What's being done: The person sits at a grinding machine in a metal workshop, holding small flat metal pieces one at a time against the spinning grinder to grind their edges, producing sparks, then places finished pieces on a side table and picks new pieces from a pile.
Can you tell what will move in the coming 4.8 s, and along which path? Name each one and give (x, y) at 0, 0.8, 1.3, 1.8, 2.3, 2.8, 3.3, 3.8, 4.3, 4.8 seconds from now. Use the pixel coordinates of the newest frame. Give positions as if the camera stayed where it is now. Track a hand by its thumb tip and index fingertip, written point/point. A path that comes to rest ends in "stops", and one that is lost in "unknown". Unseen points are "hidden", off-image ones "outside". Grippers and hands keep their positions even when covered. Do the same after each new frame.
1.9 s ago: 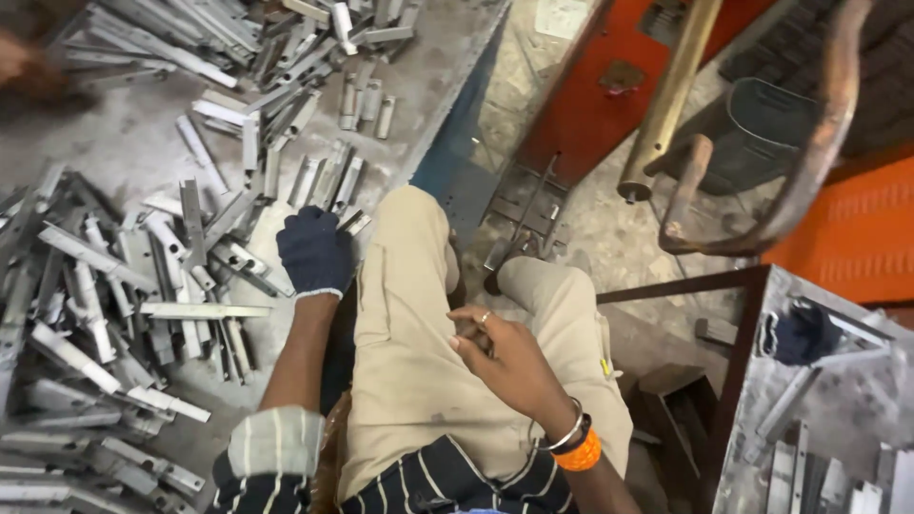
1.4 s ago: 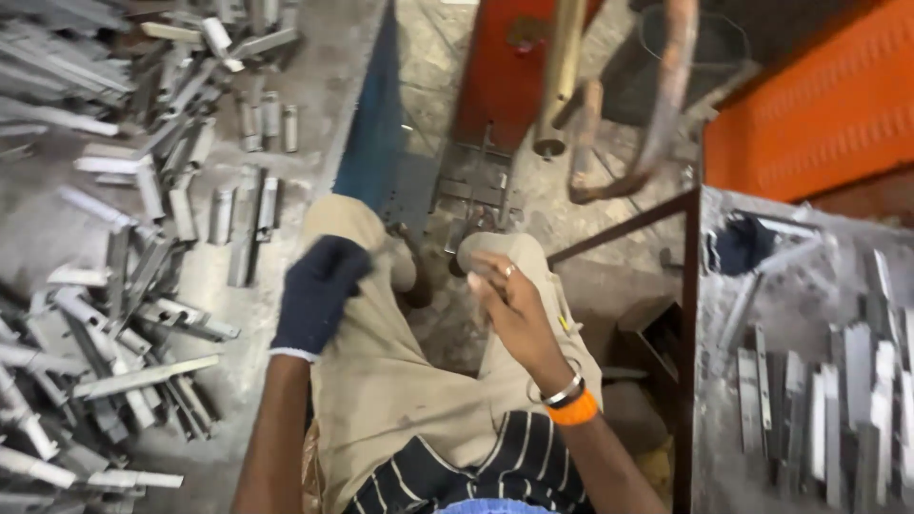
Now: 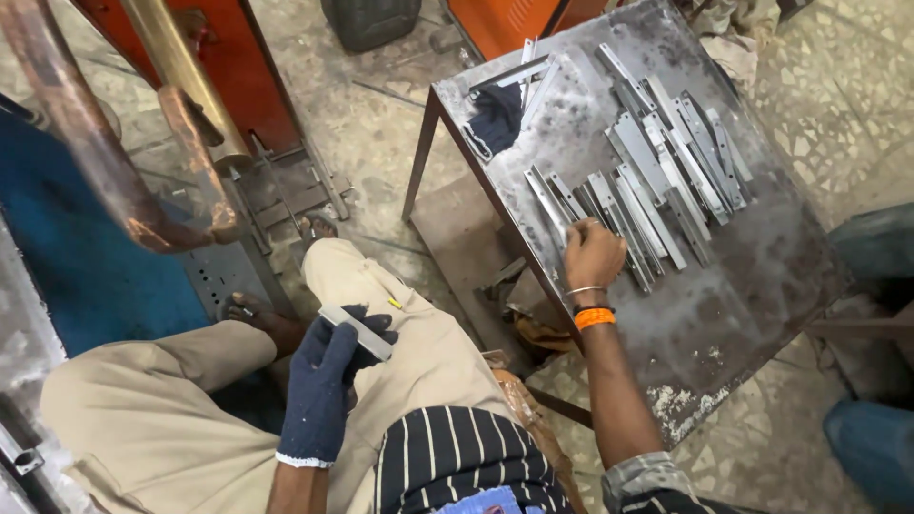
short metal channel piece: (357, 333) (176, 386) (179, 401) (149, 397) (164, 379) (178, 377) (177, 382) (189, 376) (173, 388) (179, 379)
long metal channel with holes: (551, 208) (248, 388) (253, 353) (133, 428) (138, 420) (153, 416) (152, 422) (166, 413) (147, 426) (155, 416)
left hand: (345, 326)/(362, 312) (178, 380)/(202, 359) (203, 378)/(232, 347) (204, 375)/(235, 343) (222, 373)/(242, 345) (232, 372)/(253, 351) (232, 375)/(253, 357) (239, 375)/(258, 359) (217, 371)/(251, 344) (228, 369)/(262, 359)
right hand: (570, 228)/(575, 228) (317, 350)/(307, 330) (316, 348)/(304, 322) (258, 402)/(236, 366) (277, 393)/(259, 356) (283, 390)/(269, 355) (285, 389)/(271, 358) (287, 390)/(274, 357) (279, 404)/(260, 358) (278, 396)/(266, 357)

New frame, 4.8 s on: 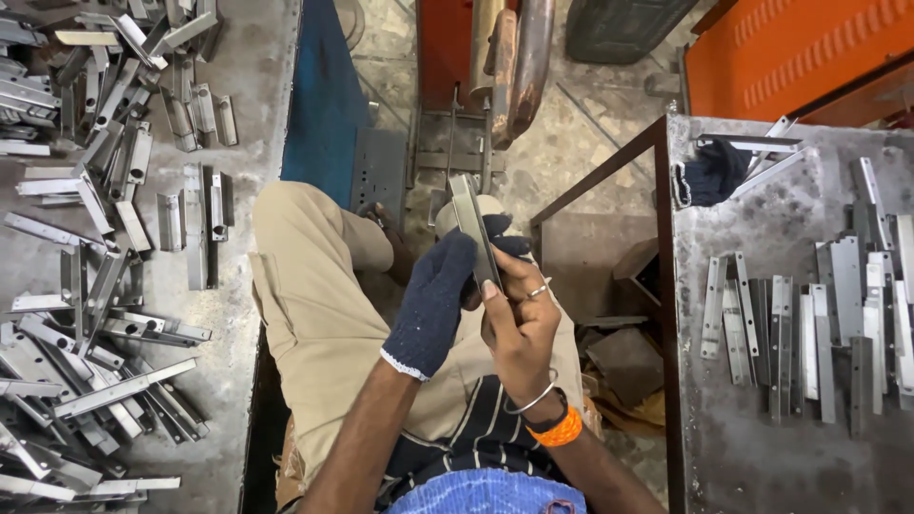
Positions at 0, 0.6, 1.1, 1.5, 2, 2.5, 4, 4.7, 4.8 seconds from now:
short metal channel piece: (473, 228) (495, 221) (518, 185) (527, 188) (530, 164) (519, 94) (39, 292) hidden hidden
long metal channel with holes: (478, 243) (499, 239) (523, 205) (532, 205) (531, 193) (522, 124) (42, 308) hidden hidden
left hand: (465, 245)/(486, 253) (490, 245)/(515, 228) (511, 208)/(543, 206) (511, 206)/(537, 205) (517, 174)/(557, 177) (540, 211)/(502, 129) (87, 340)/(61, 335) (199, 277)/(162, 264) (226, 265)/(182, 243)
right hand: (488, 289)/(493, 253) (506, 286)/(514, 251) (529, 258)/(535, 219) (534, 247)/(540, 210) (524, 277)/(548, 195) (519, 213)/(536, 137) (363, 334)/(360, 303) (402, 314)/(399, 292) (398, 294)/(394, 270)

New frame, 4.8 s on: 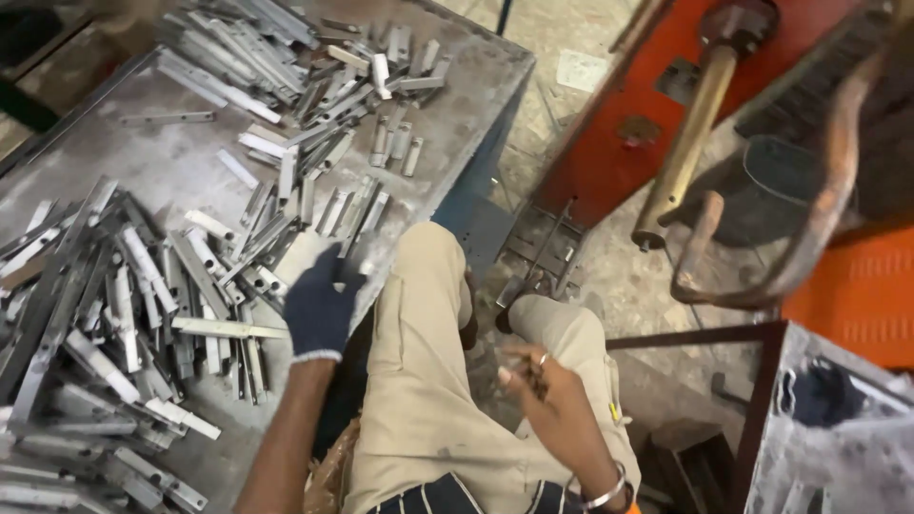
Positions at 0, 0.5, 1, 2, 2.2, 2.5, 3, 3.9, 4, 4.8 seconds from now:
short metal channel piece: hidden (622, 384) (635, 410) (544, 344) (549, 352) (561, 346) (581, 334) (601, 332) (601, 332) (591, 331)
long metal channel with holes: outside outside outside (606, 389) (615, 367) (593, 353) (578, 342) (598, 345) (598, 345) (586, 346)
left hand: (365, 279)/(343, 248) (615, 402)/(623, 326) (635, 392)/(649, 385) (534, 331)/(549, 342) (536, 346)/(558, 349) (552, 339)/(565, 330) (578, 343)/(594, 337) (592, 363)/(591, 338) (593, 364)/(591, 337) (583, 342)/(596, 329)
right hand: (505, 375)/(505, 350) (648, 411)/(636, 410) outside (616, 403)/(615, 384) (596, 390)/(585, 375) (605, 394)/(611, 361) (584, 391)/(591, 353) (604, 400)/(617, 369) (603, 399)/(616, 369) (586, 407)/(607, 358)

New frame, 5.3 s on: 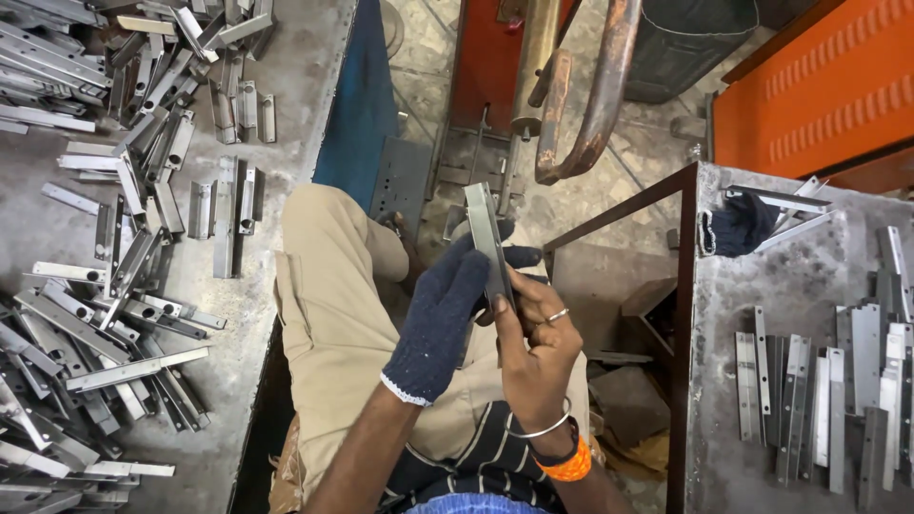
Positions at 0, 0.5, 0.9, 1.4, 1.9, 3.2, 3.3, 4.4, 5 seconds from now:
short metal channel piece: (487, 240) (501, 241) (567, 209) (564, 215) (574, 111) (318, 193) (187, 236) hidden hidden
long metal channel with holes: (491, 254) (505, 257) (569, 224) (566, 231) (570, 137) (326, 215) (194, 250) hidden hidden
short metal channel piece: hidden hidden hidden hidden hidden hidden hidden (276, 233) (572, 298)
left hand: (478, 261)/(493, 243) (494, 265)/(514, 251) (560, 223)/(591, 215) (552, 217)/(584, 211) (562, 212)/(548, 149) (323, 223)/(339, 225) (216, 260)/(197, 263) (283, 261)/(242, 225) (566, 288)/(575, 277)
right hand: (498, 302)/(504, 270) (512, 309)/(520, 279) (564, 280)/(575, 249) (559, 283)/(575, 250) (561, 229)/(586, 157) (376, 274)/(381, 249) (347, 300)/(351, 276) (386, 259)/(383, 243) (594, 322)/(580, 332)

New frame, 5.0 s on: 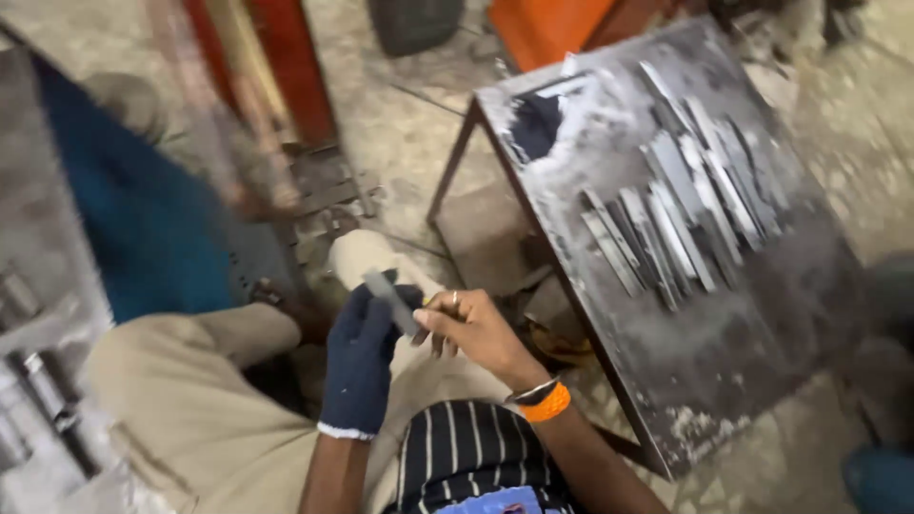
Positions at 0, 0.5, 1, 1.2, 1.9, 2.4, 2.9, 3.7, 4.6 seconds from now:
short metal channel piece: (394, 303) (378, 302) (302, 309) (259, 338) (284, 328) (237, 318) (247, 307) (258, 298) (253, 289)
long metal channel with holes: (611, 253) (611, 246) (431, 266) (348, 357) (324, 317) (260, 323) (270, 314) (280, 305) (275, 298)
left hand: (377, 301)/(389, 280) (367, 296)/(381, 274) (287, 311)/(296, 290) (239, 338)/(253, 311) (262, 334)/(287, 315) (239, 336)/(248, 300) (246, 340)/(266, 307) (260, 334)/(271, 303) (252, 317)/(271, 290)
right hand: (426, 311)/(423, 325) (621, 261)/(631, 259) (471, 300)/(466, 278) (400, 327)/(391, 310) (337, 316)/(326, 299) (294, 366)/(272, 324) (310, 350)/(298, 320) (314, 347)/(303, 319) (309, 347)/(298, 313)

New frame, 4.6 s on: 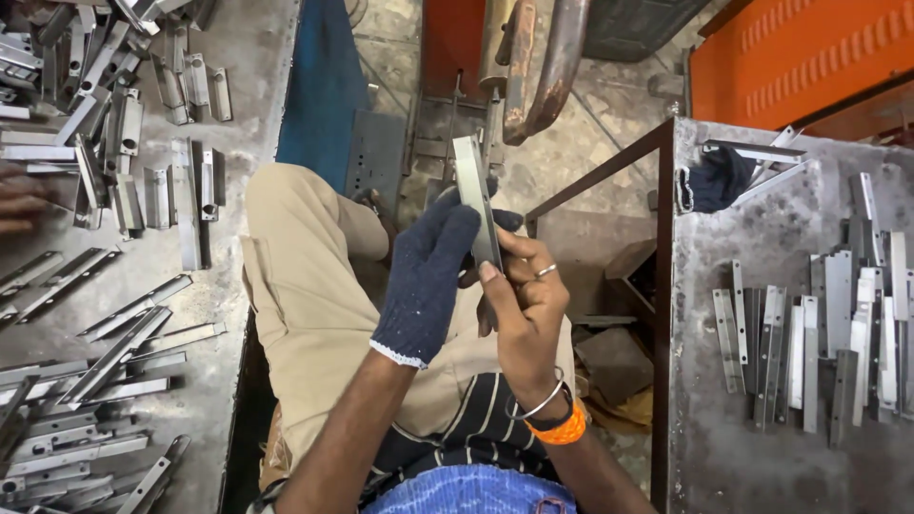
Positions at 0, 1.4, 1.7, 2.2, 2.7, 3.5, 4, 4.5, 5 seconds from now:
short metal channel piece: (474, 194) (539, 89) (550, 44) (535, 113) (441, 126) (35, 369) outside hidden hidden
long metal channel with holes: (478, 211) (536, 121) (547, 75) (533, 143) (447, 152) (58, 374) (6, 452) hidden hidden
short metal channel piece: hidden hidden hidden hidden hidden hidden (185, 233) (491, 250) (572, 304)
left hand: (467, 217)/(484, 202) (508, 135)/(511, 124) (544, 184)/(517, 97) (539, 250)/(512, 172) (435, 218)/(440, 173) (137, 338)/(84, 342) (209, 243)/(182, 249) (482, 265)/(481, 235) (566, 259)/(577, 279)
right hand: (488, 269)/(494, 234) (521, 220)/(550, 143) (522, 181)/(545, 110) (516, 244)/(544, 180) (457, 248)/(468, 196) (369, 288)/(374, 287) (406, 279)/(410, 276) (540, 253)/(522, 259) (653, 314)/(648, 316)

